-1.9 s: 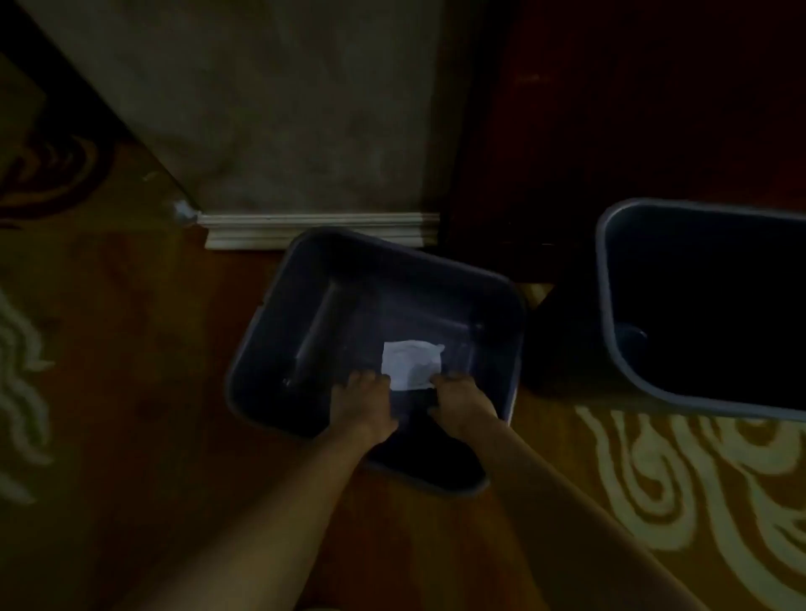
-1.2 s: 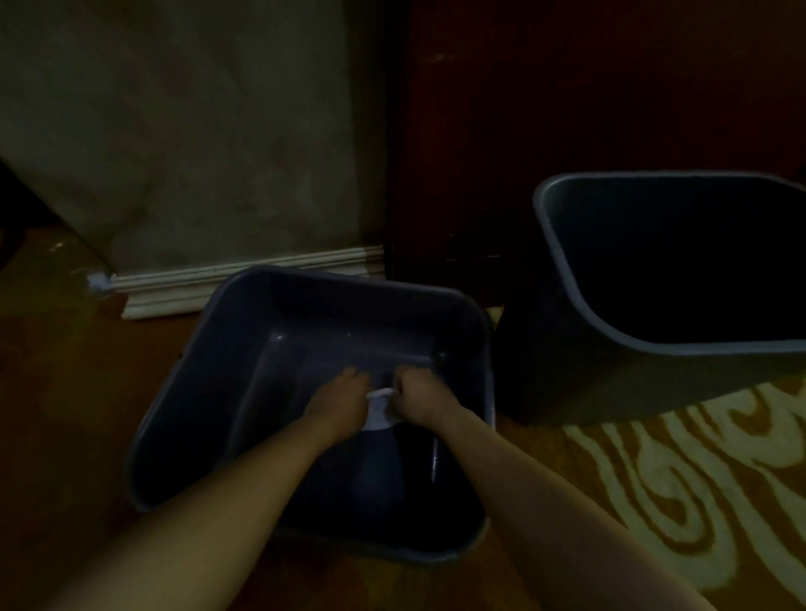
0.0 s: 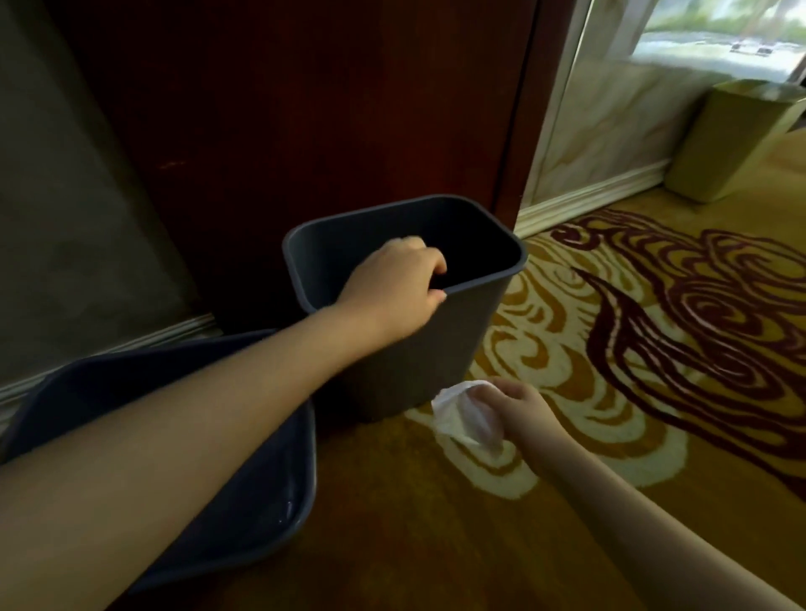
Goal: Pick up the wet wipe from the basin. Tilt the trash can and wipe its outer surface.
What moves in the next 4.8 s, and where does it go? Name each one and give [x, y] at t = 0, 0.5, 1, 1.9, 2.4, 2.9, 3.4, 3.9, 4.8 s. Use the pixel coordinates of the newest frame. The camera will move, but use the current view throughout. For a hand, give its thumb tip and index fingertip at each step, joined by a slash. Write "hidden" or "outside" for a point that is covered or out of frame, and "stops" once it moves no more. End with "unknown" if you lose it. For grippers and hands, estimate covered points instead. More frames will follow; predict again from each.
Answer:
white wet wipe: [462, 413] [549, 378] [539, 253] [446, 339] [591, 401] [412, 350] [607, 422] [521, 359] [391, 305]
gray plastic trash can: [405, 309] [412, 329] [476, 397] [475, 404] [478, 386] [473, 376] [465, 377] [460, 383] [459, 387]
left hand: [446, 286]/[443, 260] [444, 259]/[434, 276] [440, 296]/[451, 306] [411, 315]/[421, 321] [430, 302]/[429, 308] [407, 309]/[419, 321] [394, 314]/[395, 323] [386, 321]/[390, 328] [371, 323]/[380, 325]
right hand: [468, 386]/[460, 391] [562, 367]/[557, 368] [542, 261]/[523, 264] [439, 365]/[440, 325] [595, 415]/[601, 388] [402, 392]/[408, 348] [621, 423]/[589, 428] [510, 368]/[518, 343] [399, 313]/[392, 297]

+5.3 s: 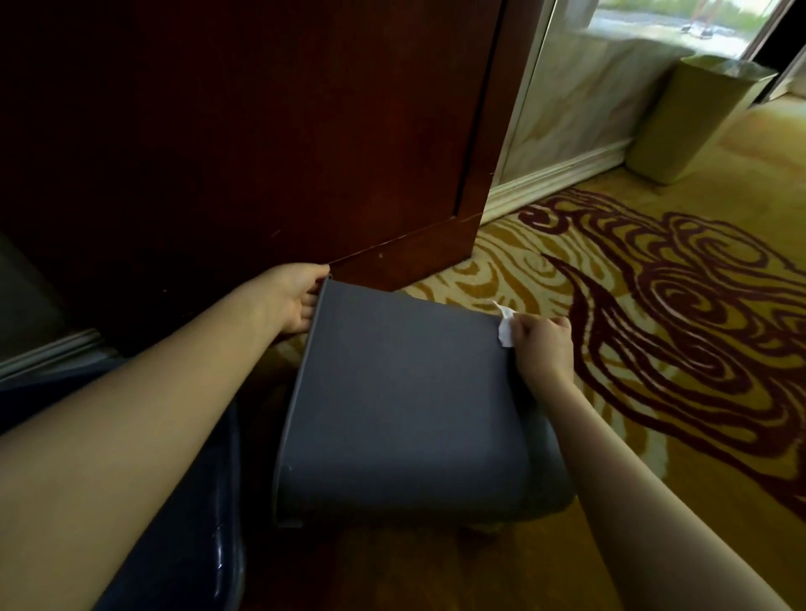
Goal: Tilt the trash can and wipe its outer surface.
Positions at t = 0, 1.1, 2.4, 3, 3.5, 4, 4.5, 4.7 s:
white wet wipe: [506, 326] [319, 346] [339, 342] [377, 384] [297, 492] [433, 386] [558, 374] [457, 295]
gray plastic trash can: [418, 406] [440, 398] [457, 426] [451, 426] [450, 421] [443, 422] [443, 417] [454, 404]
left hand: [335, 269]/[337, 286] [288, 265]/[341, 302] [305, 314]/[347, 322] [301, 312]/[335, 322] [301, 310]/[333, 323] [302, 310]/[338, 325] [331, 272]/[344, 297] [332, 279]/[365, 296]
right hand: [525, 317]/[515, 327] [323, 349]/[323, 310] [362, 340]/[341, 332] [386, 412]/[368, 384] [334, 527]/[315, 481] [442, 439]/[438, 402] [566, 400]/[561, 366] [464, 311]/[455, 274]

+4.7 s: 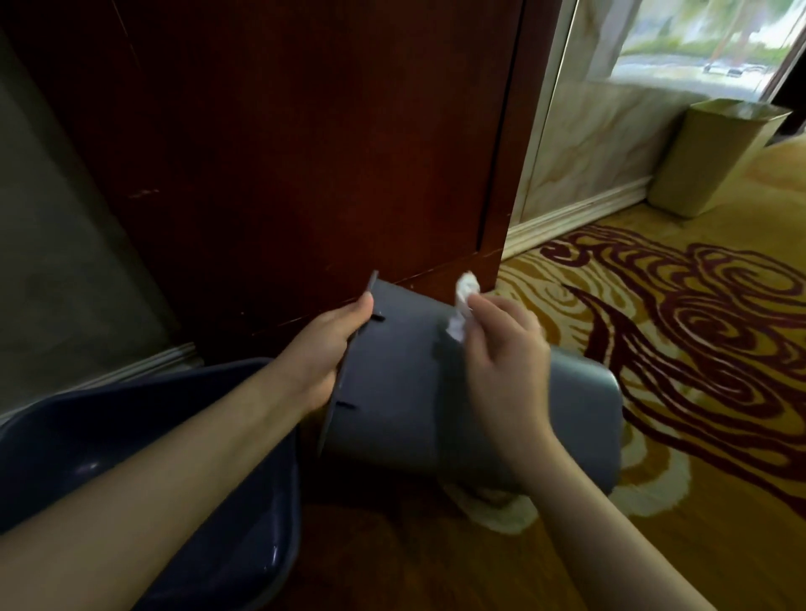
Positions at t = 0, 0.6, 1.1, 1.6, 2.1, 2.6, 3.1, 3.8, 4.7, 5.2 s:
white wet wipe: [463, 305] [359, 313] [494, 394] [424, 368] [502, 376] [527, 383] [578, 389] [407, 385] [407, 365] [425, 351]
gray plastic trash can: [466, 393] [451, 412] [453, 441] [465, 408] [461, 408] [463, 406] [463, 420] [462, 432] stops
left hand: [374, 297]/[397, 310] [336, 341]/[367, 335] [364, 343]/[376, 358] [364, 331]/[379, 354] [369, 334]/[383, 341] [369, 334]/[380, 340] [370, 373]/[384, 372] [359, 377]/[375, 372] [358, 369]/[375, 362] [357, 373]/[371, 363]
right hand: [469, 316]/[463, 290] [365, 311]/[370, 311] [499, 397]/[496, 391] [428, 389]/[426, 373] [499, 405]/[506, 373] [528, 406]/[529, 383] [588, 402]/[588, 390] [414, 422]/[397, 380] [420, 370]/[408, 356] [431, 367]/[420, 359]

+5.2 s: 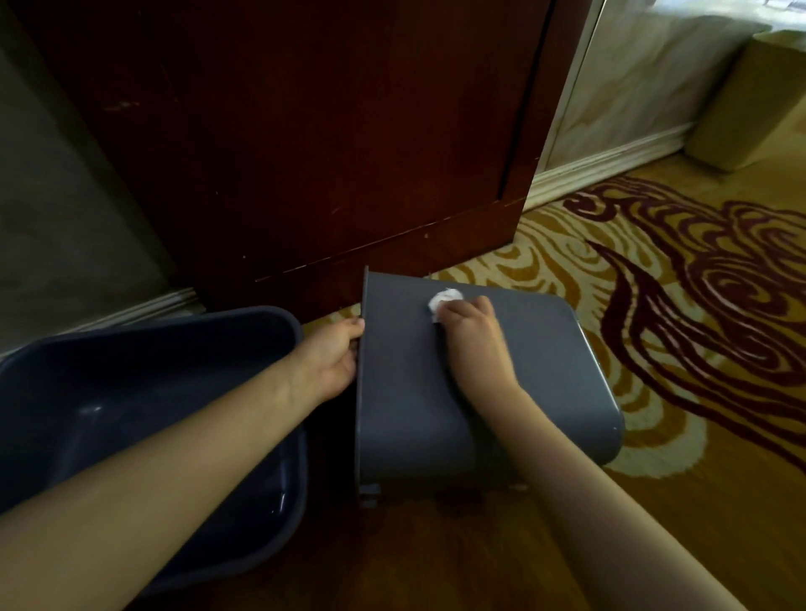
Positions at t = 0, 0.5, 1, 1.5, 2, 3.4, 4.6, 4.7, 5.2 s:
white wet wipe: [443, 304] [393, 285] [509, 293] [600, 369] [623, 476] [557, 369] [421, 270] [371, 265] [517, 306]
gray plastic trash can: [479, 384] [479, 382] [460, 383] [462, 385] [465, 392] [461, 387] [483, 335] [484, 341] [477, 349]
left hand: [369, 325]/[383, 314] [370, 306]/[386, 305] [381, 278]/[388, 285] [380, 278]/[390, 284] [393, 294]/[370, 266] [361, 281]/[340, 277] [351, 274]/[379, 277] [354, 259]/[390, 271] [361, 274]/[382, 281]
right hand: [449, 321]/[437, 312] [406, 291]/[387, 272] [521, 299]/[509, 281] [609, 378]/[600, 348] [623, 506]/[636, 465] [572, 385]/[567, 357] [430, 290]/[424, 250] [376, 293]/[367, 255] [524, 333]/[522, 303]

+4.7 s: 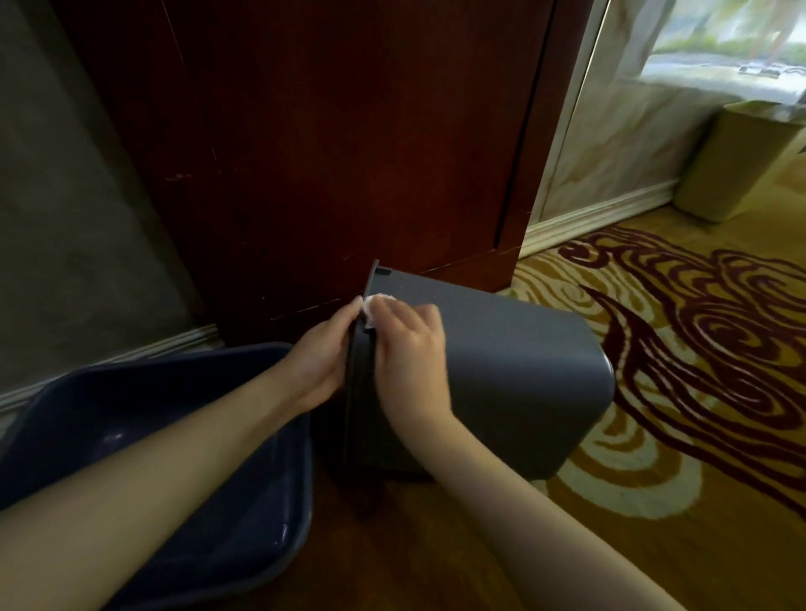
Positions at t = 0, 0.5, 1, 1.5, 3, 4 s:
white wet wipe: [374, 307] [503, 344] [373, 317] [405, 320] [497, 319] [630, 396]
left hand: [360, 302]/[391, 312] [366, 314]/[384, 321] [360, 319]/[385, 320] [360, 325]/[385, 327] [360, 315]/[387, 319] [437, 243]/[438, 274]
right hand: [378, 331]/[371, 298] [509, 369]/[507, 342] [382, 311]/[371, 298] [405, 340]/[393, 324] [507, 311]/[503, 316] [639, 388]/[630, 383]

